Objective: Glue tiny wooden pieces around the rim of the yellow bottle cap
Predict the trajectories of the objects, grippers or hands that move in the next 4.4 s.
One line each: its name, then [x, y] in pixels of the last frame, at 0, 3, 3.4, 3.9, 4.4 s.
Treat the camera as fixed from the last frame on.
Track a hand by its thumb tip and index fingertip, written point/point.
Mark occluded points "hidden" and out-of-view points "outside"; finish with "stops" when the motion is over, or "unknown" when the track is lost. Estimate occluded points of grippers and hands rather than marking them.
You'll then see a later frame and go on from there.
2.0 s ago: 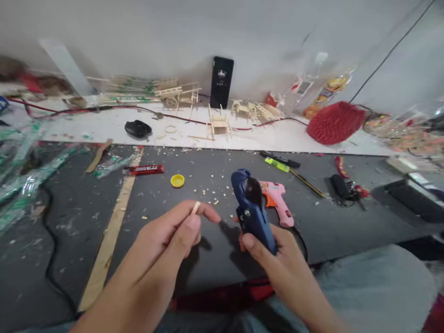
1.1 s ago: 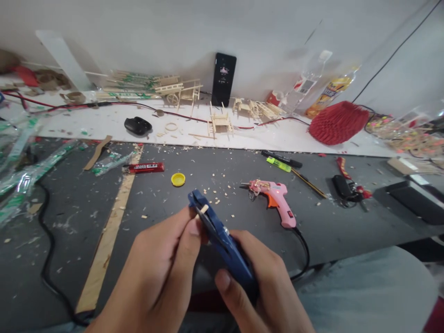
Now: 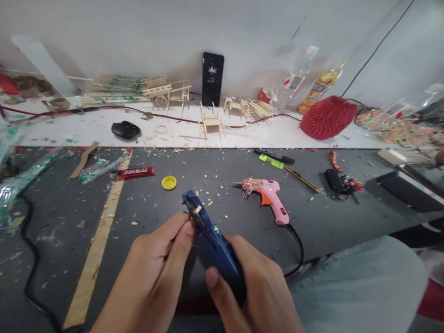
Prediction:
blue pipe cutter: [216, 246] [207, 256] [199, 235] [196, 225] [217, 217]
thin wooden stick: [194, 215] hidden hidden hidden [170, 245]
right hand: [204, 264]/[211, 267] [219, 273]/[221, 273] [220, 258]/[216, 247] [224, 245]/[217, 240] [241, 233]/[235, 224]

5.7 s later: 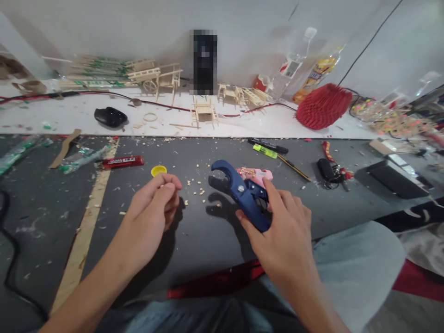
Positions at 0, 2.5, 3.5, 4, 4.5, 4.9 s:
blue pipe cutter: [248, 196] [207, 226] [211, 230] [208, 223] [205, 213] [210, 204]
left hand: [180, 174]/[177, 190] [170, 196]/[181, 195] [182, 200]/[186, 229] [177, 189]/[180, 199] [193, 176]/[190, 177] [198, 177]/[194, 177]
right hand: [246, 208]/[256, 181] [214, 245]/[218, 252] [213, 248]/[220, 258] [217, 241]/[220, 245] [222, 230]/[218, 229] [232, 220]/[230, 220]

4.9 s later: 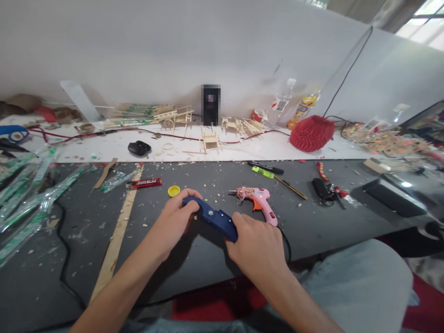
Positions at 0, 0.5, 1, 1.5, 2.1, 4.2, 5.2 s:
blue pipe cutter: [216, 219] [234, 216] [246, 210] [228, 225] [214, 235] [201, 239] [205, 231]
thin wooden stick: hidden hidden [184, 210] [194, 215] [188, 212] hidden hidden
left hand: [206, 195]/[203, 195] [206, 196]/[202, 194] [193, 208]/[192, 223] [198, 208]/[192, 244] [189, 212]/[183, 248] unknown
right hand: [236, 234]/[234, 234] [242, 226]/[247, 207] [232, 225]/[232, 228] [211, 239]/[220, 251] [198, 243]/[208, 261] [213, 257]/[210, 258] [231, 243]/[221, 241]

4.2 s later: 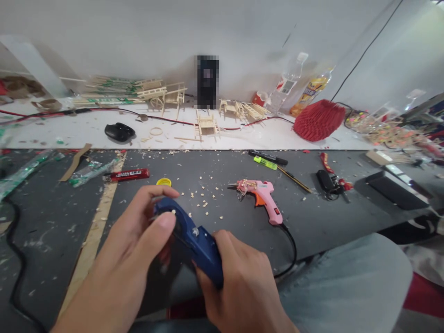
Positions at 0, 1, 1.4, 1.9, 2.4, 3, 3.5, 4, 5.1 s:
blue pipe cutter: [196, 243] [201, 231] [229, 212] [237, 206] [237, 219] [216, 234] [214, 241] [211, 241] [208, 221]
thin wooden stick: hidden hidden hidden [173, 202] [177, 202] [181, 210] [181, 212] [185, 213] hidden
right hand: [210, 264]/[206, 266] [230, 244]/[220, 241] [239, 223]/[243, 211] [251, 221]/[252, 186] [226, 231]/[226, 199] [203, 252]/[198, 247] [203, 259]/[219, 273] [213, 259]/[222, 273] [225, 235]/[223, 232]

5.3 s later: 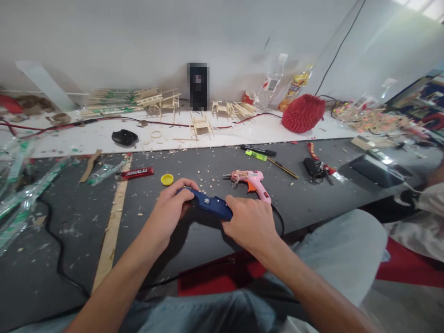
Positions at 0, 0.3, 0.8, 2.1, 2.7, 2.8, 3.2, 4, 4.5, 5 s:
blue pipe cutter: [212, 205] [226, 200] [249, 188] [218, 219] [216, 221] [215, 223] [213, 224] stops
thin wooden stick: hidden hidden [182, 187] [176, 210] [176, 215] [174, 218] [173, 219] [175, 218] [175, 219] hidden
right hand: [229, 213]/[229, 214] [230, 205]/[241, 202] [237, 196]/[236, 199] [207, 233]/[214, 241] [215, 232]/[218, 231] [216, 233]/[218, 232] [214, 235]/[217, 235] [212, 238]/[214, 240] [208, 237]/[212, 238] [217, 234]/[217, 240]

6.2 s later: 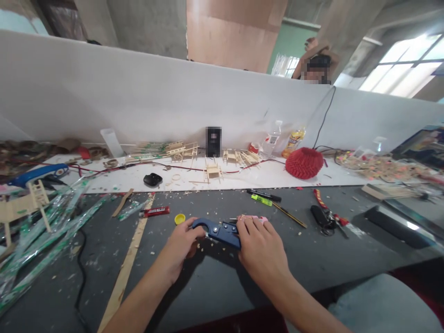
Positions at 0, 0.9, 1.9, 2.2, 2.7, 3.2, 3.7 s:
blue pipe cutter: [222, 232] [250, 232] [225, 273] [224, 276] [223, 278] [223, 273] [214, 261]
right hand: [243, 233]/[236, 227] [265, 243]/[261, 228] [222, 286]/[221, 274] [219, 287]/[223, 284] [222, 290]/[225, 299] [233, 292]/[231, 294] [239, 279]/[231, 274]

